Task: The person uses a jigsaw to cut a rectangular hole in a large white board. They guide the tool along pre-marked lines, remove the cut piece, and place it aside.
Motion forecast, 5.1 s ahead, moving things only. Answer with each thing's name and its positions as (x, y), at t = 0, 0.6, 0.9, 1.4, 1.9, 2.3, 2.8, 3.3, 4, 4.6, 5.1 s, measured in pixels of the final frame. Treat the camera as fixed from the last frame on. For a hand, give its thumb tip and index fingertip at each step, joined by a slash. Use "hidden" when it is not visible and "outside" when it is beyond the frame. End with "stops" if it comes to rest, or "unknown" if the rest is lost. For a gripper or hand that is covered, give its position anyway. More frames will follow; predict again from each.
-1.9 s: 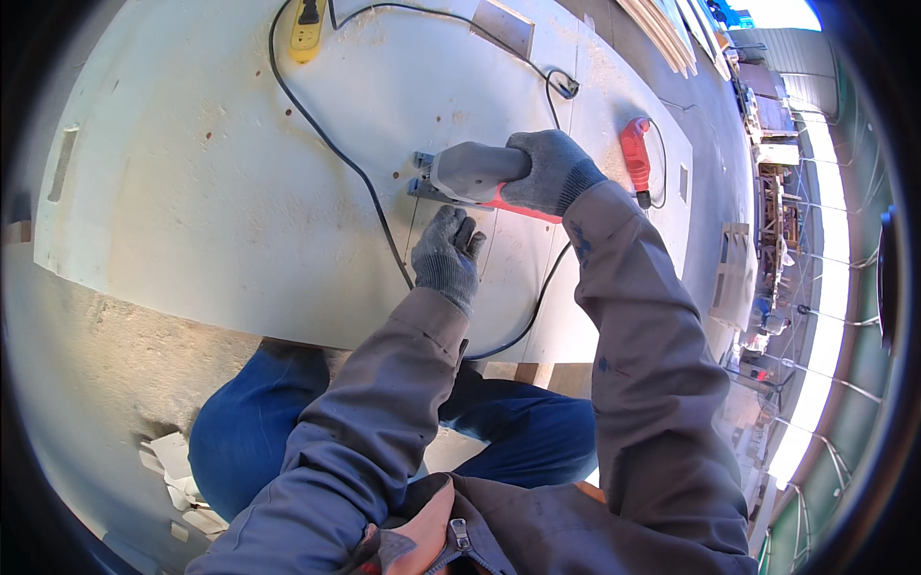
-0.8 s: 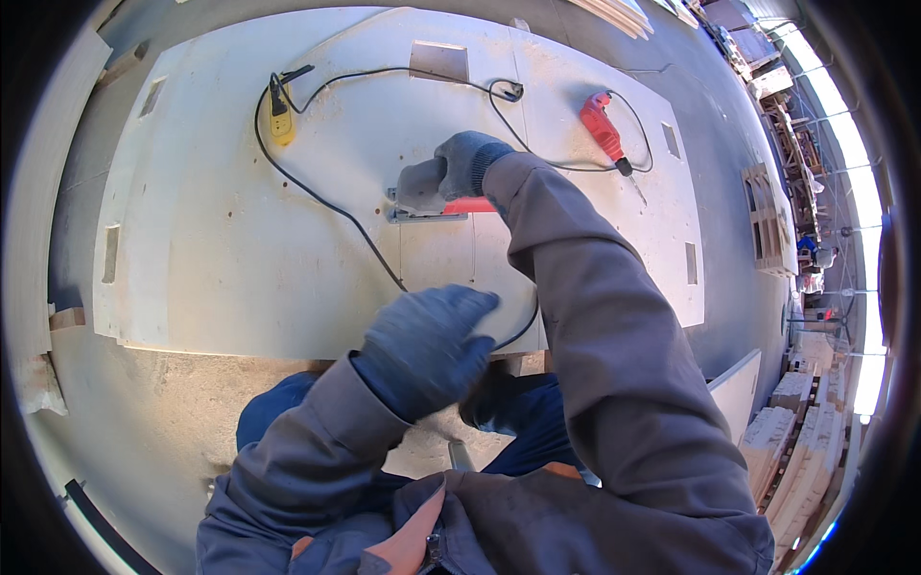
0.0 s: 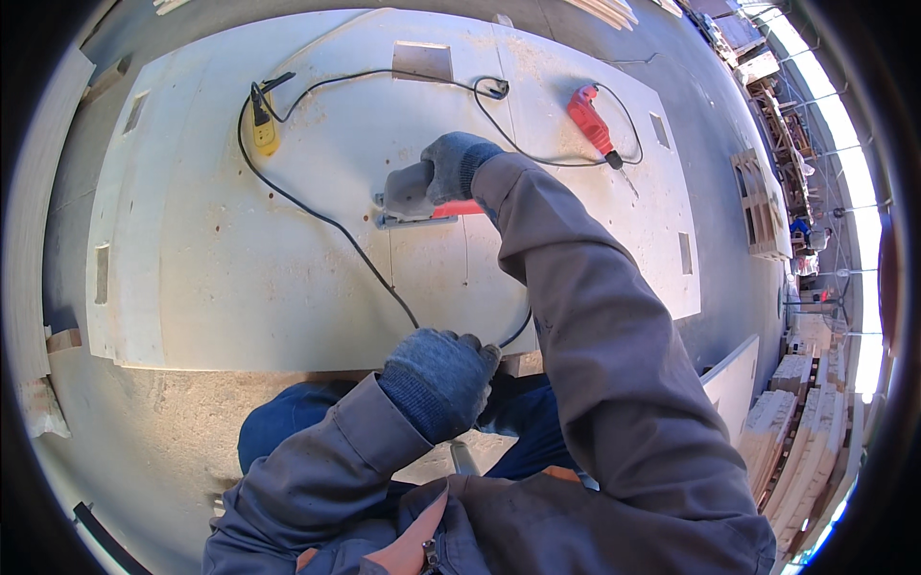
red and grey jigsaw: (420, 196) (421, 195) (420, 195) (411, 194) (412, 194) (413, 193) (413, 194) (410, 192) (425, 193) (435, 161) (549, 303)
left hand: (482, 384)/(482, 351) (485, 382)/(483, 351) (485, 381)/(484, 352) (482, 377)/(487, 356) (483, 381)/(485, 357) (478, 377)/(485, 364) (477, 378)/(483, 365) (479, 389)/(478, 378) (497, 387)/(497, 373) (483, 382)/(481, 370) (470, 385)/(471, 370)
right hand: (438, 195)/(430, 179) (437, 194)/(431, 178) (437, 194)/(429, 177) (431, 196)/(425, 180) (430, 197)/(421, 178) (430, 195)/(424, 181) (430, 198)/(423, 181) (428, 195)/(420, 178) (448, 195)/(445, 180) (483, 168)/(476, 140) (594, 323)/(597, 294)

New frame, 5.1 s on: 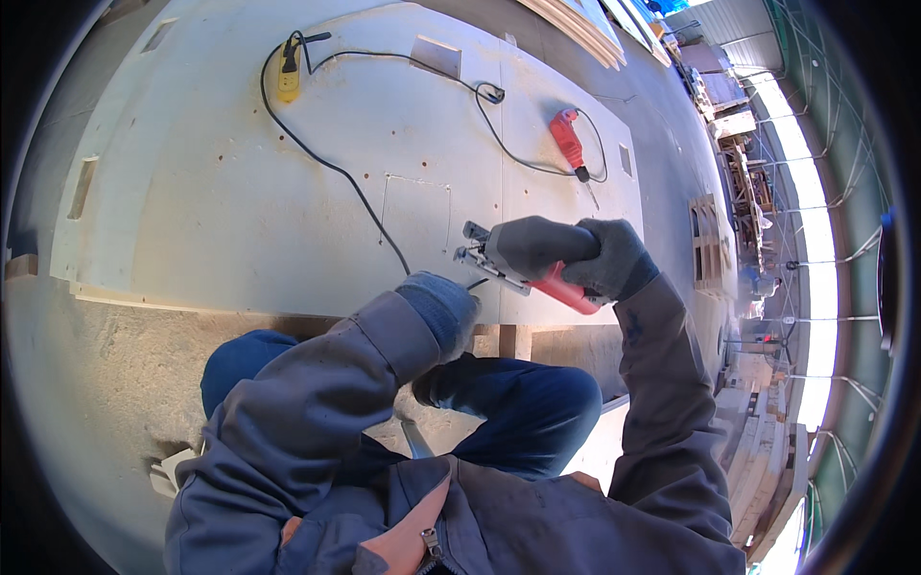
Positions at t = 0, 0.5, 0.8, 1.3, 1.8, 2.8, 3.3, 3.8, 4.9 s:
red and grey jigsaw: (534, 256) (563, 313) (572, 316) (532, 287) (495, 261) (491, 257) (481, 253) stops
black jigsaw power cord: (370, 210) (390, 218) (386, 218) (315, 256) (318, 261) (319, 270) (320, 273) (322, 264) (357, 223)
left hand: (454, 329)/(454, 317) (424, 310)/(433, 281) (419, 310)/(424, 286) (376, 355)/(372, 348) (373, 368)/(367, 363) (377, 365)/(371, 361) (377, 366)/(372, 362) (400, 367)/(392, 358) (471, 322)/(468, 315)
right hand: (572, 274)/(574, 252) (597, 337)/(597, 311) (604, 342)/(603, 317) (560, 310)/(561, 290) (524, 283)/(524, 265) (520, 277)/(519, 261) (517, 270)/(509, 254) (513, 268)/(504, 253) (498, 257)/(501, 225)

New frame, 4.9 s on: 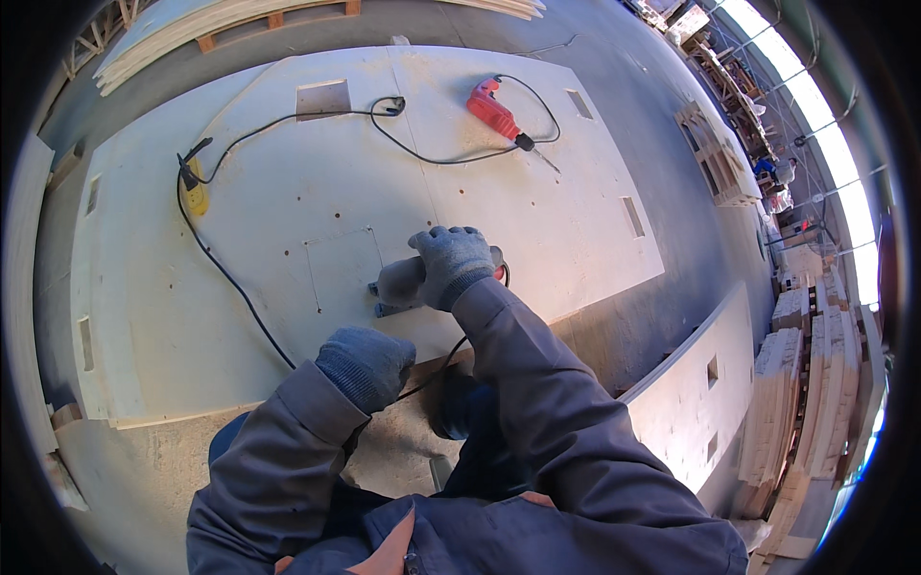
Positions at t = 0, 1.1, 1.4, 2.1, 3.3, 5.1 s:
black jigsaw power cord: (256, 316) (257, 323) (255, 326) (260, 325) (263, 330) (286, 358)
left hand: (403, 371)/(401, 362) (397, 388)/(393, 380) (416, 388)/(412, 385) (394, 386)/(399, 378) (411, 394)/(404, 384) (413, 412)/(419, 395)
right hand: (424, 285)/(418, 247) (426, 287)/(420, 261) (428, 287)/(424, 262) (425, 292)/(420, 266) (422, 292)/(424, 266) (437, 280)/(430, 262)

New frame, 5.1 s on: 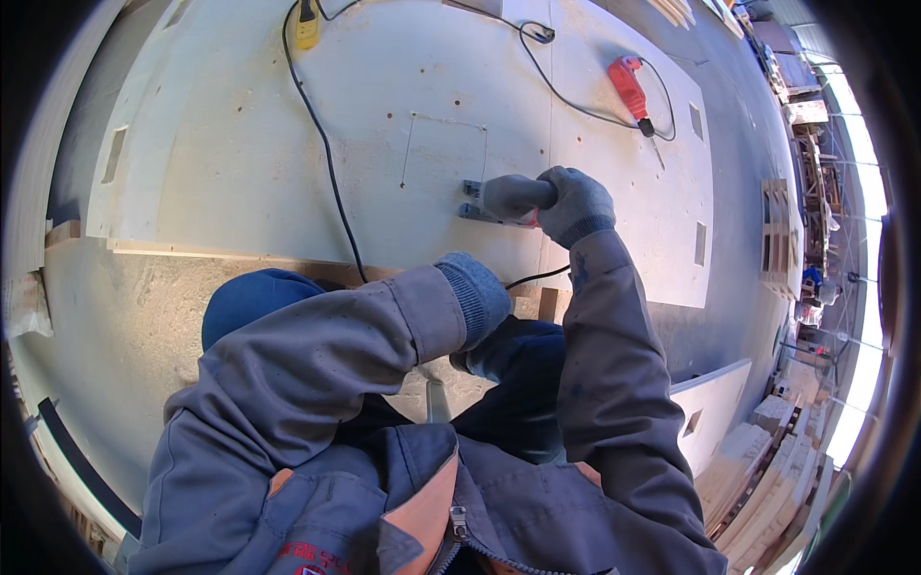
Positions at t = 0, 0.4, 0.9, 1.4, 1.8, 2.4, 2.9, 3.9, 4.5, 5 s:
left hand: (467, 328)/(478, 313) (472, 321)/(485, 303) (509, 263)/(509, 264) (511, 239)/(512, 241) (516, 235)/(516, 239) (517, 237)/(519, 241) (509, 235)/(512, 236) stops
right hand: (545, 209)/(543, 189) (545, 211)/(542, 189) (542, 214)/(541, 188) (555, 221)/(537, 182) (563, 224)/(534, 180) (563, 226)/(530, 181) (554, 213)/(527, 183) stops

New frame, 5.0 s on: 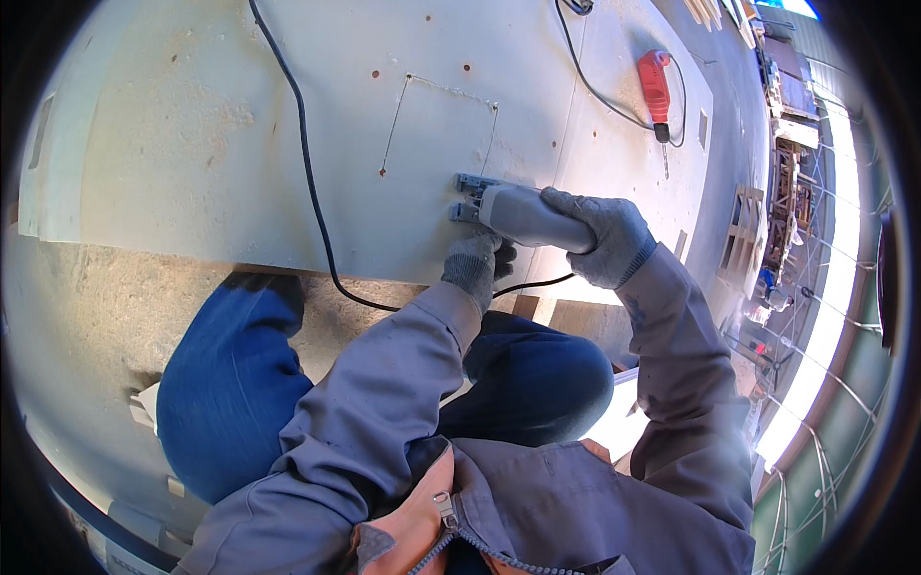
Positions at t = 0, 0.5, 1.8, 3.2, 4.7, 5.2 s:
red and grey jigsaw: (527, 217) (521, 215) (501, 210) (483, 204) (461, 198) (453, 195)
left hand: (498, 232)/(503, 231) (490, 229)/(497, 229) (470, 221)/(478, 220) (452, 217)/(459, 216) (433, 212)/(442, 211) (427, 209)/(436, 209)
right hand: (573, 238)/(544, 195) (567, 231)/(543, 188) (546, 229)/(523, 184) (535, 226)/(506, 177) (520, 224)/(486, 167) (509, 221)/(478, 165)

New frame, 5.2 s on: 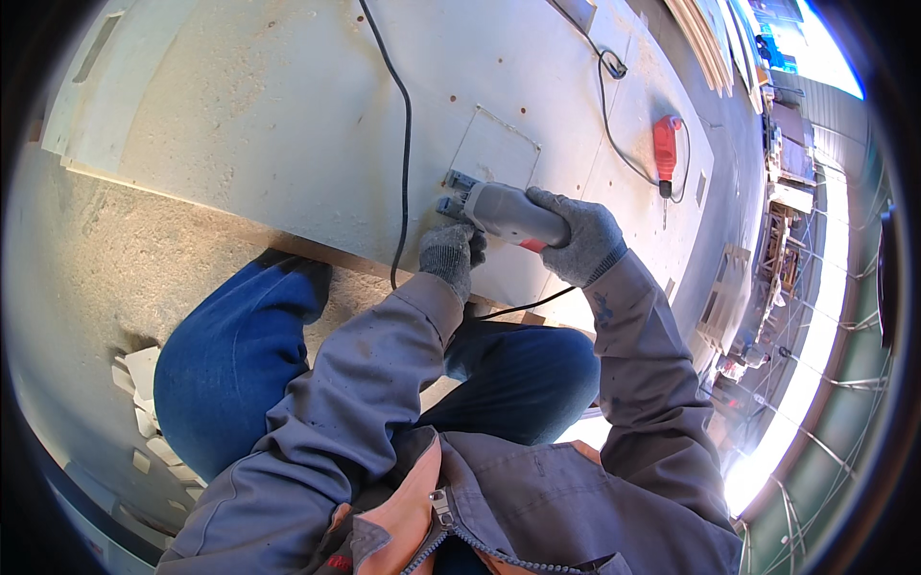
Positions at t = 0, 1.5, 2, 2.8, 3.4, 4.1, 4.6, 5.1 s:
red and grey jigsaw: (507, 214) (491, 204) stops
left hand: (468, 225)/(474, 226) (458, 218)/(463, 222) (449, 216)/(456, 217) (410, 132)/(440, 102) (529, 56)/(543, 52) (545, 50)/(550, 52) (536, 82)/(542, 73) (534, 76)/(543, 70)
right hand: (548, 242)/(532, 194) (535, 230)/(516, 181) (529, 232)/(518, 180) (509, 230)/(510, 187) (519, 225)/(516, 183) (499, 218)/(507, 178) (505, 225)/(511, 185) (498, 234)/(517, 188)

